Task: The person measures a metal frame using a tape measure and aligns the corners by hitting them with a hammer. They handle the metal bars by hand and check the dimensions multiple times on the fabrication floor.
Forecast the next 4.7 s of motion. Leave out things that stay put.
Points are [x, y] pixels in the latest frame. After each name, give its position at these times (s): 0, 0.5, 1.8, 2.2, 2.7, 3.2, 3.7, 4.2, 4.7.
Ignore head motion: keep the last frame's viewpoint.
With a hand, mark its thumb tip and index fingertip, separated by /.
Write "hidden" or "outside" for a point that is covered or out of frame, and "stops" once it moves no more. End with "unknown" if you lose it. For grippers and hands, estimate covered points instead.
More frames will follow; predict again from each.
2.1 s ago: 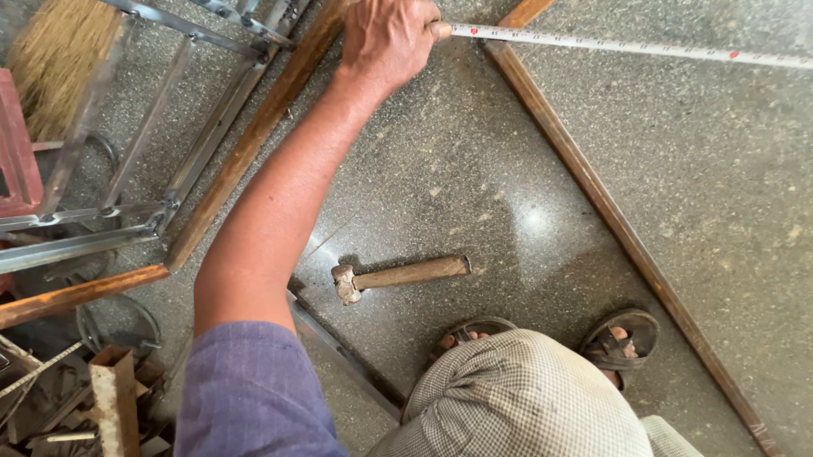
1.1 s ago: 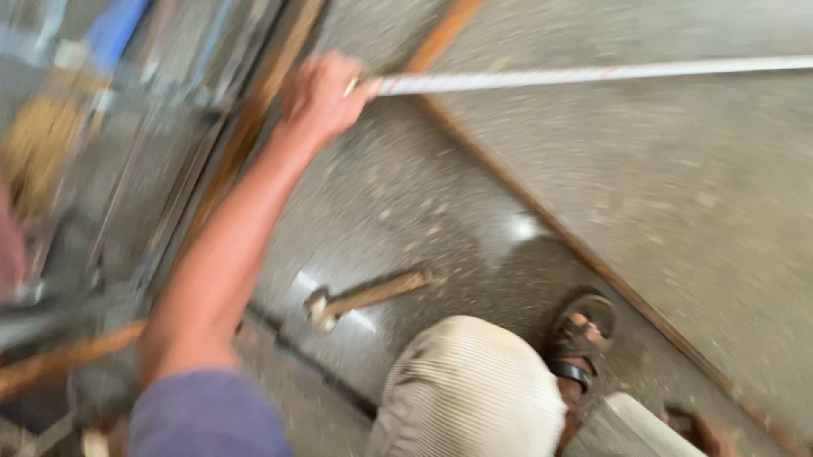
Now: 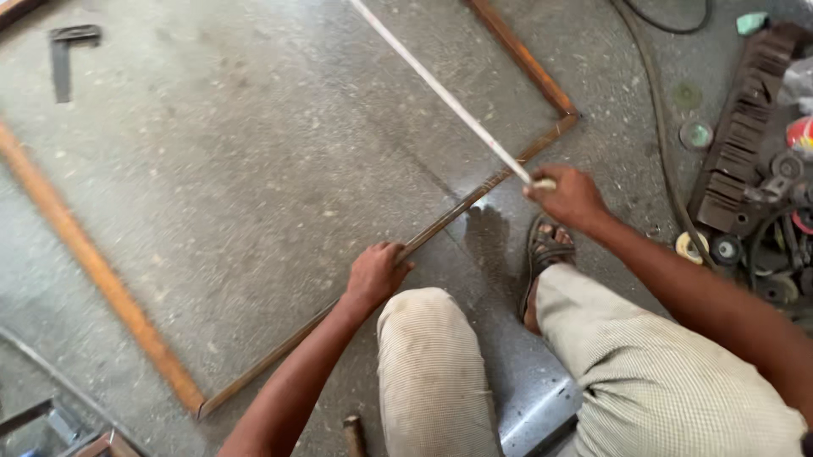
tape measure: [544, 185] [548, 131] [594, 131] [605, 124] [601, 120] stops
left hand: [411, 267]/[403, 247] [463, 213]/[456, 196] [458, 215]/[453, 196] [449, 219]/[452, 200] [450, 219]/[452, 199] [449, 221]/[451, 200] stops
right hand: [524, 191]/[533, 177] [536, 137]/[541, 127] [586, 136]/[585, 129] [597, 129]/[597, 121] [594, 126]/[596, 118] [591, 126]/[590, 120] stops

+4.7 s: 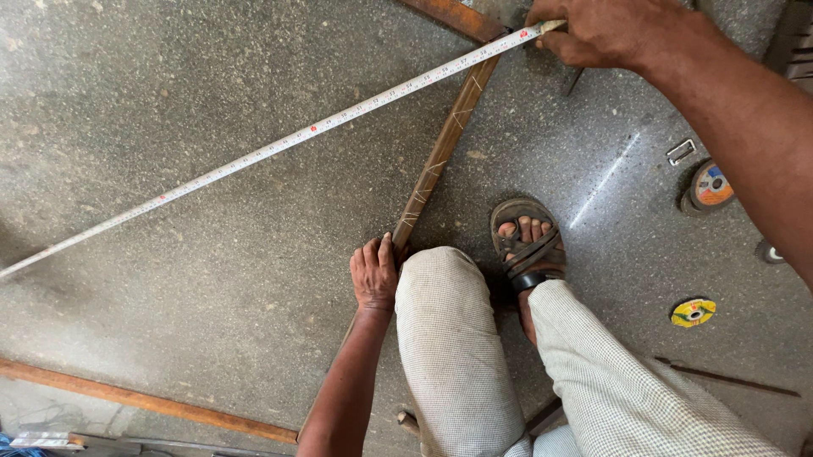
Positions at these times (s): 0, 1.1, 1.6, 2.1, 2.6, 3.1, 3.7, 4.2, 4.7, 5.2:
tape measure: [551, 25] [553, 23] [553, 23] [552, 25] [553, 24] [551, 21] [537, 31] [429, 184] [427, 189] [431, 195]
right hand: [540, 47]/[535, 25] [540, 45]/[537, 28] [543, 45]/[540, 26] [547, 40]/[558, 35] [547, 42]/[555, 37] [541, 41]/[550, 39] [545, 41]/[536, 27] [445, 174]/[429, 158] [444, 180]/[428, 163] [452, 192]/[432, 173]

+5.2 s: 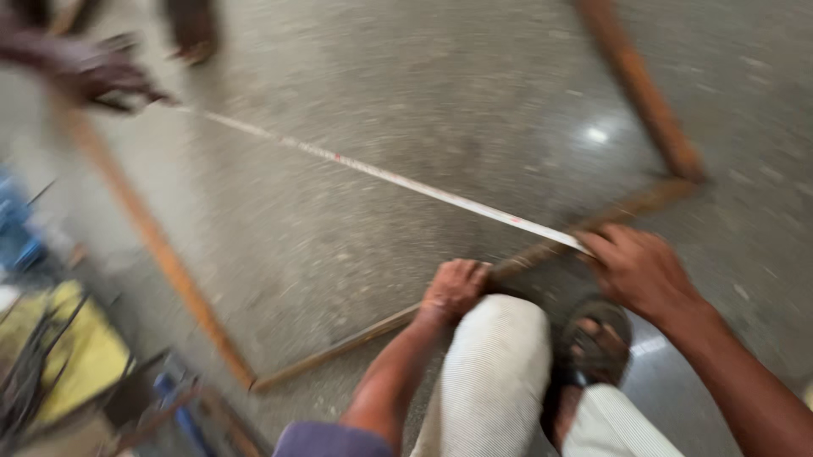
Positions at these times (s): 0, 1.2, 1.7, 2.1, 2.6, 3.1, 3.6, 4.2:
tape measure: [592, 250] [673, 362] stops
left hand: [479, 290]/[488, 265] [454, 280]/[465, 262] [483, 287]/[481, 262] [469, 276]/[476, 256] [480, 281]/[480, 259] [458, 273]/[461, 254] [456, 268]/[465, 253] [478, 281]/[474, 256]
right hand: [585, 262]/[579, 239] [692, 382]/[710, 378] [698, 357]/[713, 352] [703, 392]/[722, 382] [702, 388]/[722, 376] [767, 434]/[776, 432] outside unknown

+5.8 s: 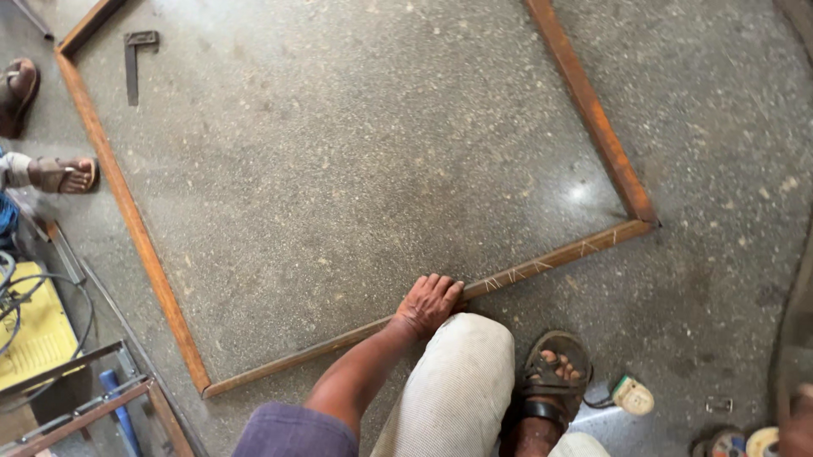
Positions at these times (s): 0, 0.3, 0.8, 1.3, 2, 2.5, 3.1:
dark handheld welding tool: [795, 381] [706, 286] hidden hidden hidden [713, 281] [713, 281]
left hand: [458, 305]/[459, 280] [455, 302]/[459, 279] [455, 302]/[458, 291] [434, 314]/[434, 296] [337, 345]/[301, 331] [350, 343]/[332, 318] [357, 364]/[320, 340]
right hand: [770, 376]/[798, 372] [698, 318]/[724, 305] [542, 286]/[557, 265] [408, 348]/[422, 319] [233, 442]/[278, 396] outside/[231, 387] [455, 372]/[418, 280]

